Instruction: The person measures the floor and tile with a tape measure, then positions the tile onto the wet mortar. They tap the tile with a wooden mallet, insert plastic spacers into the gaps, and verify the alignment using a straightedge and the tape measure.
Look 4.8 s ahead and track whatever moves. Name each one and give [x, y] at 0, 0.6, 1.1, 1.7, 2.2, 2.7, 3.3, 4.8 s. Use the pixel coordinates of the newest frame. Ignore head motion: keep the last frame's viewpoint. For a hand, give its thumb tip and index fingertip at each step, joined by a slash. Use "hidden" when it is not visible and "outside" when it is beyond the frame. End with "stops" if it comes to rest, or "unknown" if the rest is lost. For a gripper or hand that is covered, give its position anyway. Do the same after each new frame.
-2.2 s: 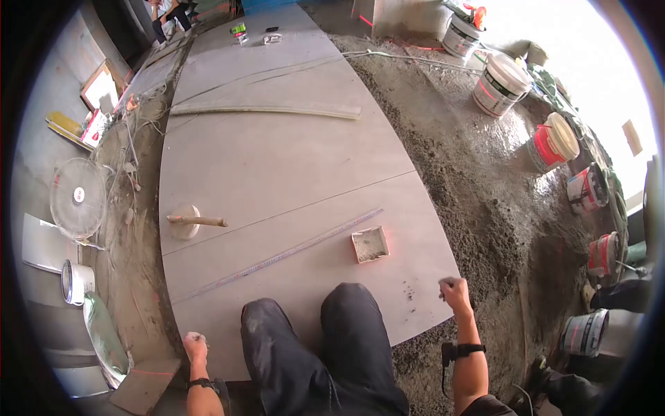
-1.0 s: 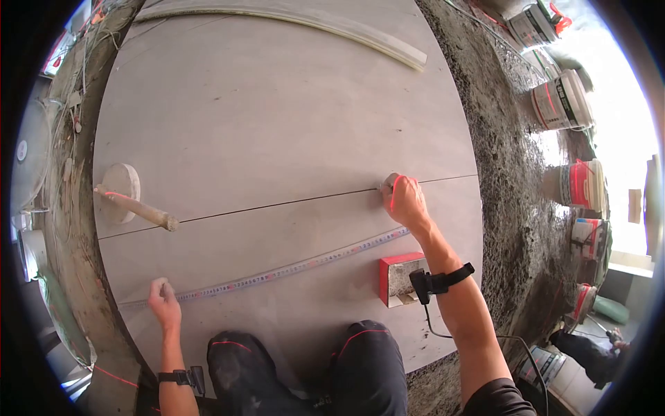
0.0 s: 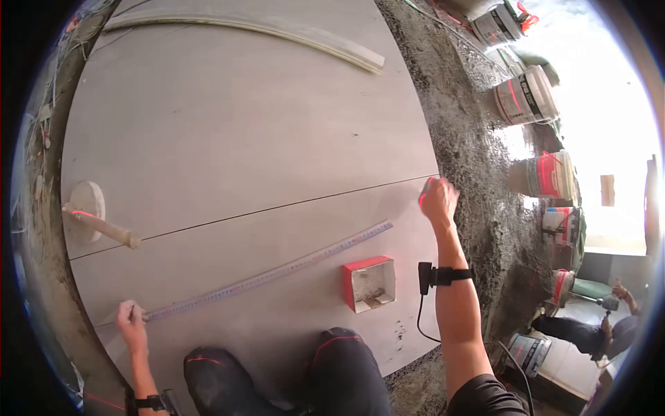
round-headed mallet with wooden handle: [93, 218] [93, 218] [93, 218] [88, 215] outside [342, 398] [335, 402] [313, 413]
left hand: [135, 307]/[135, 302] [105, 295]/[104, 290] [70, 262]/[67, 252] [81, 306]/[73, 302] [214, 398]/[190, 384] [283, 415]/[276, 403] outside/[306, 414] outside/[216, 415]
right hand: [429, 189]/[430, 189] [448, 167]/[445, 164] [379, 185]/[379, 180] [124, 246]/[130, 235] outside [357, 412]/[367, 407] outside/[356, 414] outside

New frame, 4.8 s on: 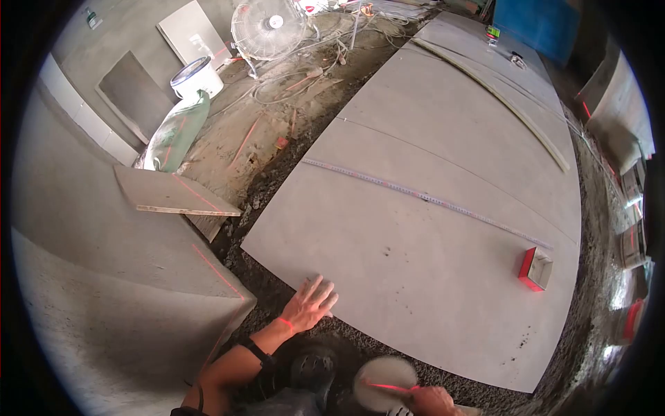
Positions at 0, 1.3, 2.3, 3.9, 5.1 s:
round-headed mallet with wooden handle: [389, 387] [391, 380] [398, 383] [522, 291] [522, 291]
left hand: [330, 315]/[334, 295] [346, 331]/[359, 315] [350, 326]/[361, 313] [346, 128]/[341, 123] [338, 116]/[332, 118]
right hand: [403, 399]/[404, 397] [404, 397]/[400, 390] [412, 399]/[414, 393] [581, 263]/[581, 263] [578, 262]/[574, 269]

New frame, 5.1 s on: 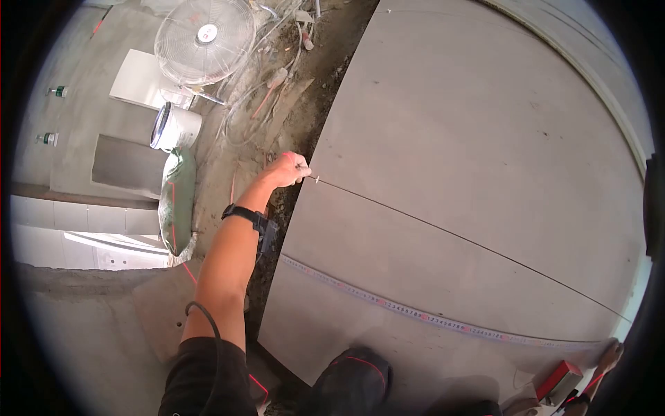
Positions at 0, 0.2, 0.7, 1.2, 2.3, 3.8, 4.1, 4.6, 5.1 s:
left hand: [310, 169]/[303, 174] [309, 176]/[301, 179] [311, 172]/[302, 176] [309, 174]/[297, 179] [296, 168]/[292, 173] unknown

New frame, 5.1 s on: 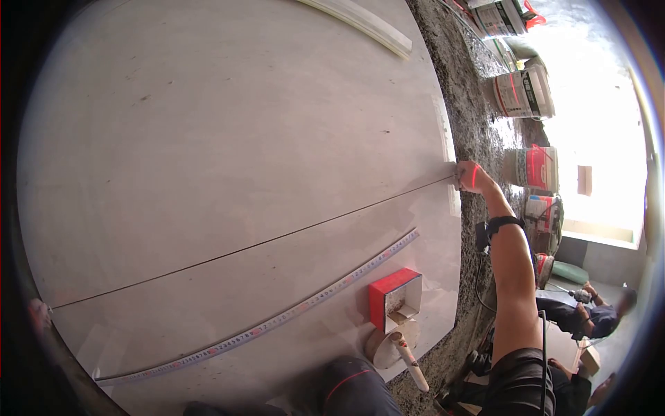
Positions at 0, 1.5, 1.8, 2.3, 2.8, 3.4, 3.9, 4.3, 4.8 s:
round-headed mallet with wooden handle: [397, 345] [472, 299] [502, 281] [490, 276] [500, 273] [479, 269] [428, 314] [428, 325] [428, 325]
measuring tape strip: [283, 315] [283, 315] [283, 315] [283, 315] [283, 315] [283, 315] [366, 300] [378, 274] [378, 274]
left hand: [44, 301]/[48, 306] [355, 348]/[355, 299] [351, 347]/[357, 297] [350, 348]/[354, 297] [348, 349]/[355, 299] [345, 351]/[349, 295] [427, 250]/[422, 230] [447, 207]/[455, 181] [448, 205]/[456, 181]
right hand: [462, 179]/[459, 178] [466, 321]/[467, 325] [494, 301]/[492, 305] [485, 296]/[484, 300] [491, 291]/[489, 296] [477, 294]/[477, 297] [438, 341]/[441, 342] [478, 199]/[477, 205] [456, 176]/[458, 184]

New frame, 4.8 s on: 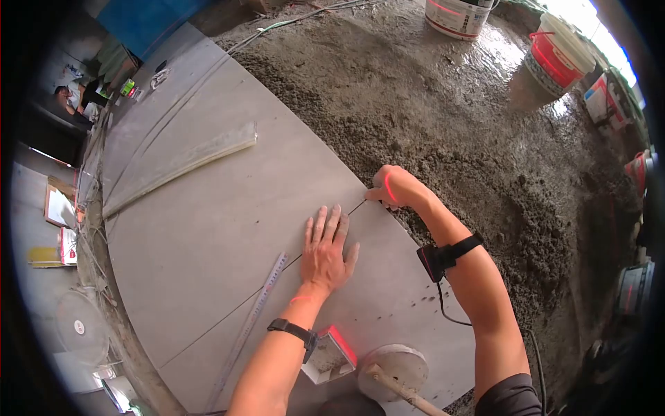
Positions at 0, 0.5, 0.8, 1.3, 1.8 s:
round-headed mallet with wooden handle: [395, 380] [395, 380] [395, 380] [395, 380] [452, 323]
right hand: [368, 197]/[386, 200] [387, 196]/[382, 188] [385, 193]/[380, 186] [429, 300]/[446, 301] [451, 368]/[450, 364]

